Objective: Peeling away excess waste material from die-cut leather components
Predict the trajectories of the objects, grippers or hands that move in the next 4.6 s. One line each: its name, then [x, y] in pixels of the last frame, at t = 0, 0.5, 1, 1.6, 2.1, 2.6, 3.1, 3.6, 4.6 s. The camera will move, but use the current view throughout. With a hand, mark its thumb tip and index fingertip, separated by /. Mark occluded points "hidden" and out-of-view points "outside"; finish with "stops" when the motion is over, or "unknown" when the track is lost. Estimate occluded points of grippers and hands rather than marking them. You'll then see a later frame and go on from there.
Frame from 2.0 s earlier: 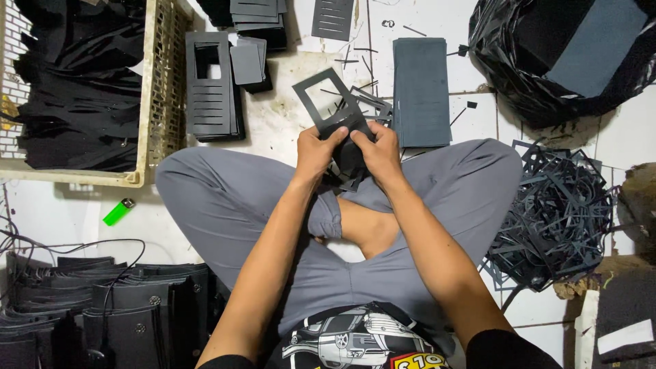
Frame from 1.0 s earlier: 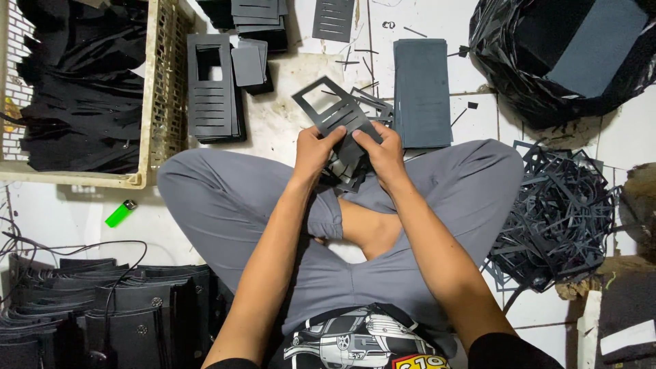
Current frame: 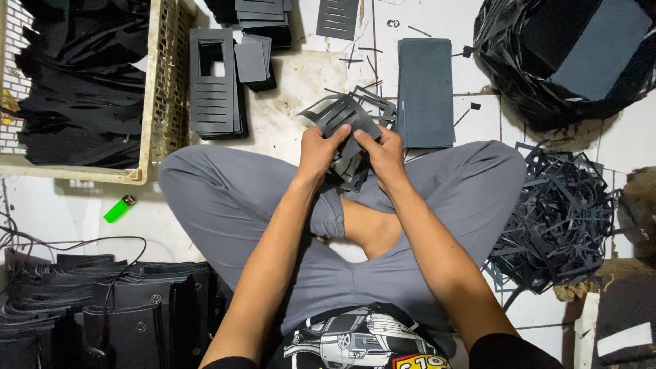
left hand: [350, 125]/[342, 134] [347, 122]/[342, 126] [354, 130]/[347, 132] [351, 129]/[348, 133] [352, 127]/[351, 129] [335, 115]/[341, 122] [337, 122]/[343, 132] [328, 120]/[332, 135] [323, 117]/[324, 119]
right hand: [358, 133]/[358, 135] [361, 133]/[360, 133] [358, 135]/[358, 136] [360, 136]/[360, 137] [367, 133]/[366, 117] [363, 132]/[365, 120] [360, 127]/[363, 113] [334, 155]/[338, 159] [363, 135]/[362, 142]

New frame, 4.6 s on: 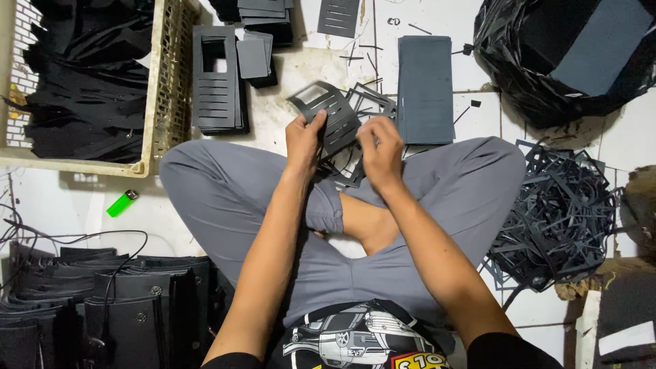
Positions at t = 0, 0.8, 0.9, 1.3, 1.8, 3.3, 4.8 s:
black slotted leather panel with window: [331, 117] [338, 117] [338, 118] [332, 120] [334, 112] [299, 115] [216, 76]
left hand: [321, 113]/[322, 115] [327, 116]/[330, 117] [327, 115]/[329, 117] [313, 111]/[316, 110] [340, 118]/[328, 107] [272, 125]/[266, 103] [340, 111]/[347, 101]
right hand: [360, 129]/[358, 136] [352, 127]/[350, 122] [352, 127]/[351, 125] [369, 126]/[367, 131] [355, 135]/[352, 130] [320, 129]/[326, 96] [441, 108]/[435, 98]

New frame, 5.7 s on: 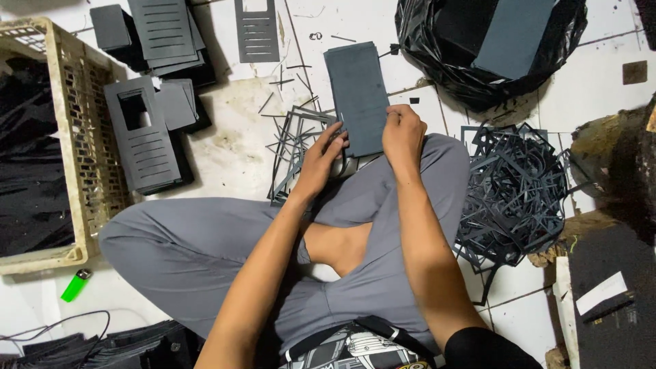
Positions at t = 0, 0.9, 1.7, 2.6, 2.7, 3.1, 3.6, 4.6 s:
black slotted leather panel with window: [359, 98] [358, 99] [320, 116] [289, 158] [289, 161] [281, 162] [251, 158] [288, 159]
small rectangular leather cutout: hidden hidden hidden hidden hidden [301, 138] [266, 132] [251, 140]
thin black leather waste border: hidden hidden hidden hidden hidden hidden [255, 199] [236, 137]
left hand: [340, 138]/[341, 124] [343, 147]/[339, 141] [338, 183]/[336, 168] [274, 145]/[280, 156] [269, 143]/[279, 159] [257, 142]/[277, 152] [206, 143]/[235, 140] [263, 148]/[266, 153]
right hand: [396, 116]/[385, 113] [369, 124]/[360, 122] [339, 126]/[330, 126] [290, 150]/[297, 128] [289, 152]/[309, 111] [304, 143]/[299, 142] [277, 144]/[279, 148] [323, 124]/[312, 134]

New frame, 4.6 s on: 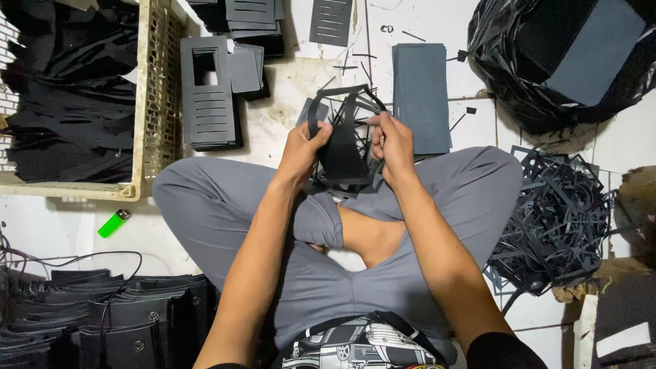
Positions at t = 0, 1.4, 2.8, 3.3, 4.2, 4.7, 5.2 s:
black slotted leather panel with window: [341, 141] [297, 122] [395, 144] [356, 136] [343, 130] [341, 130] [346, 142]
thin black leather waste border: [354, 94] [345, 168] [385, 128] stops
left hand: [326, 124]/[327, 130] [265, 105]/[274, 106] [351, 149]/[351, 142] [340, 129]/[337, 143] [340, 126]/[337, 122] [347, 136]/[341, 139] [343, 136]/[340, 142]
right hand: [387, 112]/[373, 121] [344, 157]/[346, 140] [414, 131]/[416, 125] [365, 140]/[363, 137] [358, 137]/[357, 134] [354, 141]/[355, 142] [351, 145]/[351, 144]

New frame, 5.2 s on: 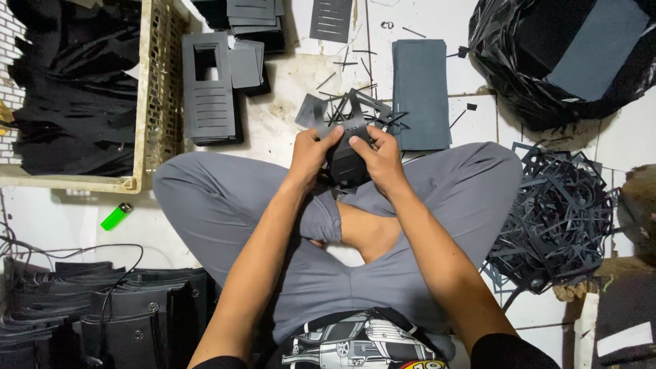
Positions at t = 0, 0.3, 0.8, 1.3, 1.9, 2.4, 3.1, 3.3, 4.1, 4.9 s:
black slotted leather panel with window: [344, 136] [340, 134] [342, 130] [341, 127] [340, 128] [340, 123] [341, 128] [340, 122] [337, 124] [335, 120]

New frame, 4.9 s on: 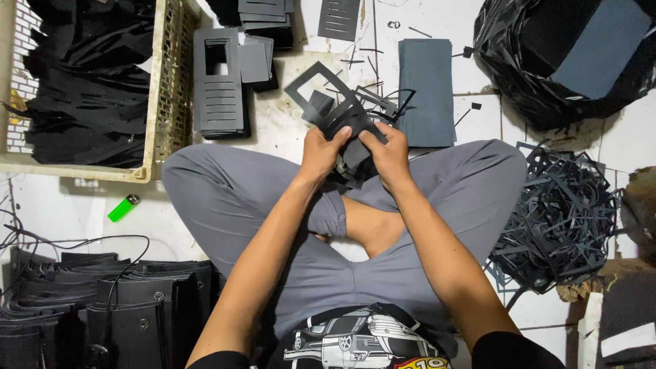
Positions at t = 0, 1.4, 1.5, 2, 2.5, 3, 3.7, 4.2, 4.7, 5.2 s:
right hand: [361, 133]/[361, 131] [358, 135]/[360, 139] [361, 134]/[362, 137] [364, 132]/[364, 128] [366, 138]/[366, 137] [365, 135]/[364, 131] [363, 139]/[361, 137] [364, 136]/[360, 132] [371, 132]/[370, 122] [366, 135]/[375, 107]

